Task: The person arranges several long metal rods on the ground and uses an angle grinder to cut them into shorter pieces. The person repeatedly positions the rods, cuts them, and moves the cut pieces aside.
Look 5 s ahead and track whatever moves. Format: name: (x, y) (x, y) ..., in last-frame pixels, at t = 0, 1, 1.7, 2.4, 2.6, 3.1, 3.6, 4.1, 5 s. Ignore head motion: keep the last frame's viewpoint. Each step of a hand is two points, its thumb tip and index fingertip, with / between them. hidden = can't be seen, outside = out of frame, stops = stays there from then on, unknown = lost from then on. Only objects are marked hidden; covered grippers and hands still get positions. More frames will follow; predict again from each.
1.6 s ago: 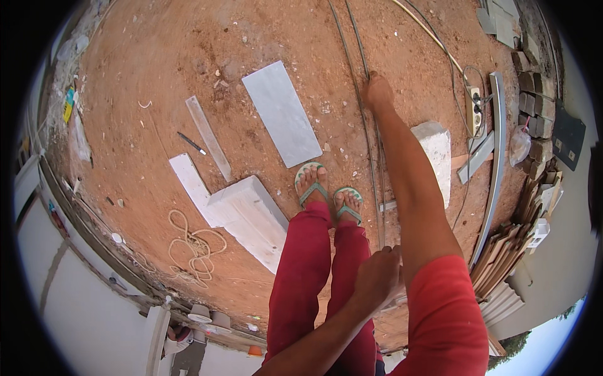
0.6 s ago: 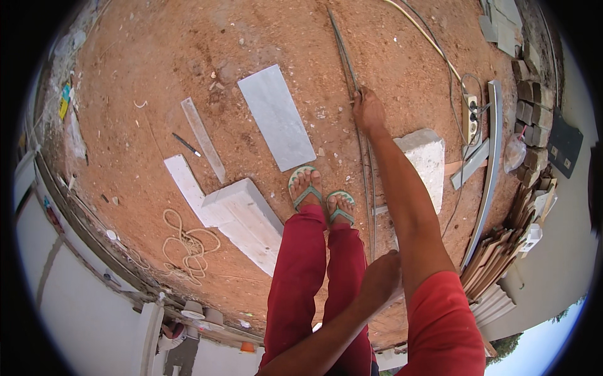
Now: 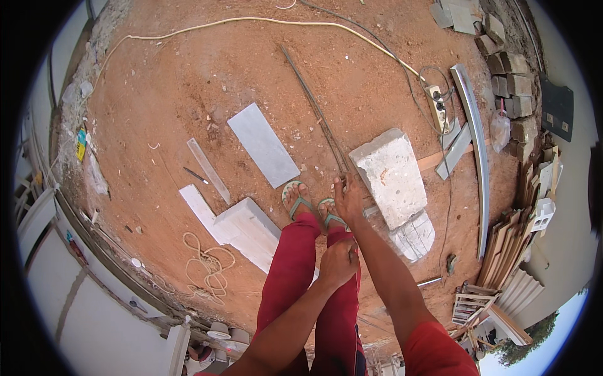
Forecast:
shorter steel rod: (342, 179) (386, 289) stops
left hand: (349, 252)/(353, 245) (239, 301)/(233, 303) (455, 331)/(454, 332) (462, 328)/(460, 325) (466, 325)/(465, 322) (459, 346)/(459, 342) (460, 345)/(461, 343) (470, 344)/(469, 342) (388, 319)/(385, 317)
right hand: (337, 178)/(341, 179) (290, 347)/(284, 341) (373, 352)/(369, 349) (411, 338)/(408, 336) (417, 336)/(415, 334) (441, 347)/(438, 345) (452, 351)/(451, 350) (475, 336)/(476, 333) (387, 292)/(384, 288)

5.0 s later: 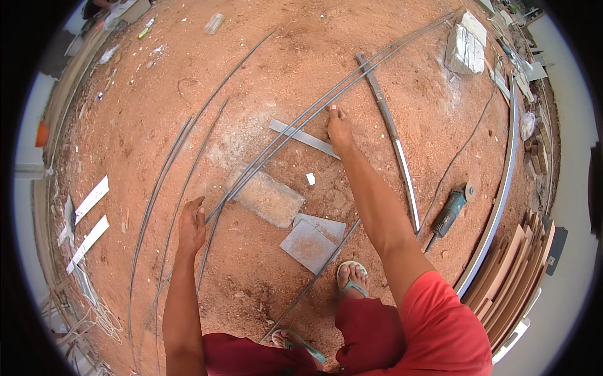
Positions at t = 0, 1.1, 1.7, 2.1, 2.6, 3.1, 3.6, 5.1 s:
shorter steel rod: (353, 83) (317, 104) (286, 137) (289, 135) (288, 135) (295, 132) (308, 118) (351, 88)
long steel rod: (224, 200) (235, 202) (240, 188) (240, 190) (235, 196) (227, 199) (223, 205) (207, 211)
small white chalk piece: hidden (291, 140) (226, 183) (228, 185) (225, 189) (217, 186) (264, 175) (326, 187)
left hand: (202, 206)/(202, 197) (221, 209)/(223, 214) (223, 203)/(224, 204) (224, 205)/(225, 207) (222, 206)/(223, 212) (222, 207)/(223, 210) (220, 208)/(221, 215) (204, 214)/(198, 236)
right hand: (333, 106)/(327, 110) (282, 143)/(284, 139) (229, 188)/(225, 179) (231, 189)/(227, 183) (227, 192)/(221, 185) (221, 188)/(215, 182) (260, 179)/(267, 171) (274, 210)/(285, 178)

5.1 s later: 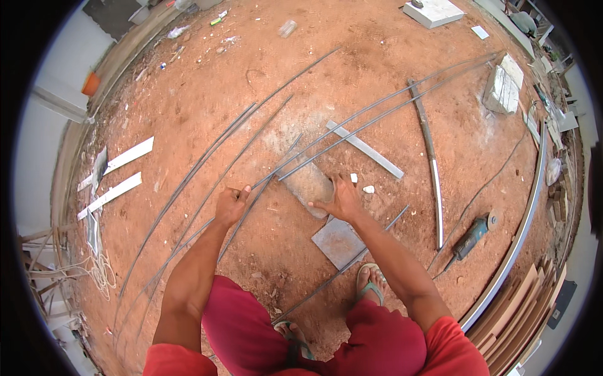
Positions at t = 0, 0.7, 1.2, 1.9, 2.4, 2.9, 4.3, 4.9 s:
teal angle grinder: (473, 237) (473, 237) (473, 237) (478, 224) (458, 201) (445, 211) (435, 196) (368, 155)
shorter steel rod: (405, 103) (426, 132) (434, 134) stops
long steel rod: (247, 191) (264, 187) (262, 185) (270, 179) (270, 179) (270, 179) (270, 179) (270, 190)
left hand: (249, 187)/(236, 207) (267, 186)/(254, 204) (258, 183)/(250, 199) (427, 246)/(417, 243) (443, 266)/(429, 230) (422, 269)/(421, 246) (379, 256)/(373, 235) (279, 186)/(274, 193)
right hand: (317, 198)/(334, 172) (359, 182)/(360, 191) (447, 217)/(454, 219) (469, 227)/(464, 228) (446, 221)/(433, 210) (460, 235)/(433, 211) (420, 204)/(429, 196) (359, 169)/(366, 154)

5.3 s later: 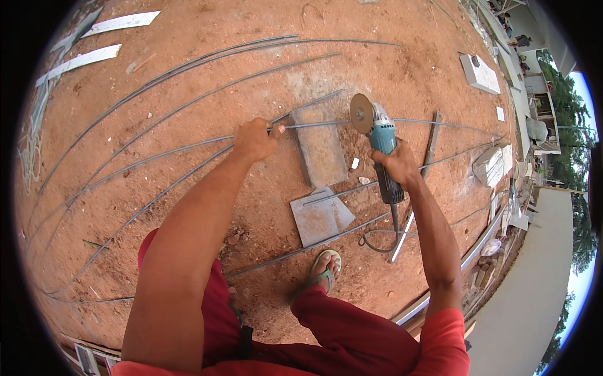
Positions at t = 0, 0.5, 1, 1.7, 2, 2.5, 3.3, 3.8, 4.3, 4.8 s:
teal angle grinder: (383, 149) (382, 148) (383, 148) (382, 147) (383, 147) (382, 147) (383, 148) (383, 147) (383, 147) (388, 161)
right hand: (375, 156)/(379, 152) (373, 155)/(377, 152) (373, 155)/(377, 152) (372, 156)/(379, 153) (373, 156)/(379, 151) (373, 156)/(379, 151) (374, 158)/(382, 152) (374, 158)/(381, 153) (374, 158)/(381, 153) (379, 168)/(390, 154)

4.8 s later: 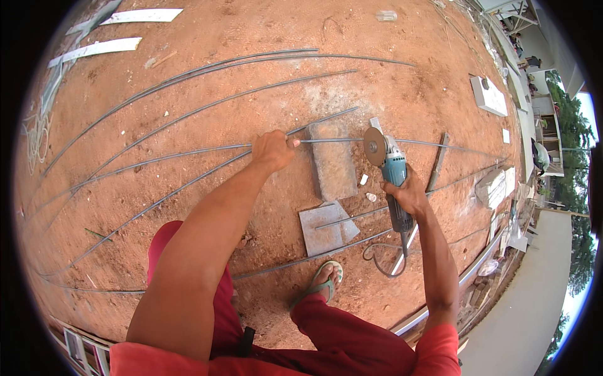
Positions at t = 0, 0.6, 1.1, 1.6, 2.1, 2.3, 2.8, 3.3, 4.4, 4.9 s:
teal angle grinder: (395, 179) (438, 257) (430, 284) (421, 280) (414, 286) (417, 286) (416, 286) (416, 284) (422, 290) (422, 290)
long steel rod: (278, 143) (275, 136) (269, 130) (262, 127) (262, 123) (262, 121) (262, 122) (260, 125) (263, 136) (276, 87)
left hand: (298, 142)/(282, 152) (283, 136)/(267, 145) (275, 132)/(258, 143) (270, 130)/(253, 140) (269, 127)/(254, 137) (268, 127)/(254, 136) (269, 127)/(254, 135) (269, 129)/(252, 139) (269, 140)/(252, 146) (264, 87)/(224, 104)
right hand: (386, 185)/(397, 172) (420, 251)/(425, 249) (417, 279)/(411, 276) (407, 274)/(404, 276) (401, 279)/(399, 280) (401, 278)/(400, 280) (401, 278)/(400, 280) (402, 279)/(400, 281) (407, 191)/(415, 186) (418, 101)/(427, 99)

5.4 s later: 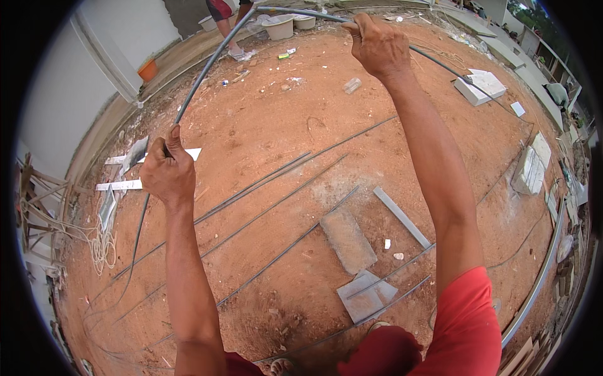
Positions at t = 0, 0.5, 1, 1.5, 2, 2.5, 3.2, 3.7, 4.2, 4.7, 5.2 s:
long steel rod: (177, 124) (246, 240) (198, 192) (203, 208) (267, 266) (186, 279) (136, 257) stops
cut steel rod piece: hidden hidden hidden hidden hidden (370, 195) (277, 233) (244, 253) (213, 283) (238, 300) (236, 309)
left hand: (178, 127)/(172, 156) (249, 242)/(226, 253) (202, 188)/(194, 205) (213, 206)/(195, 228) (282, 269)/(272, 269) (271, 260)/(266, 250) (269, 237)/(264, 223) (253, 236)/(267, 232) (155, 283)/(164, 280) (178, 299)/(180, 299) (177, 306)/(179, 306)
right hand: (344, 28)/(362, 31) (369, 194)/(384, 193) (349, 121)/(367, 118) (357, 137)/(376, 136) (387, 225)/(392, 218) (302, 210)/(315, 204) (214, 230)/(234, 227) (181, 269)/(186, 246) (382, 229)/(372, 202) (409, 245)/(404, 235) (405, 273)/(402, 257)

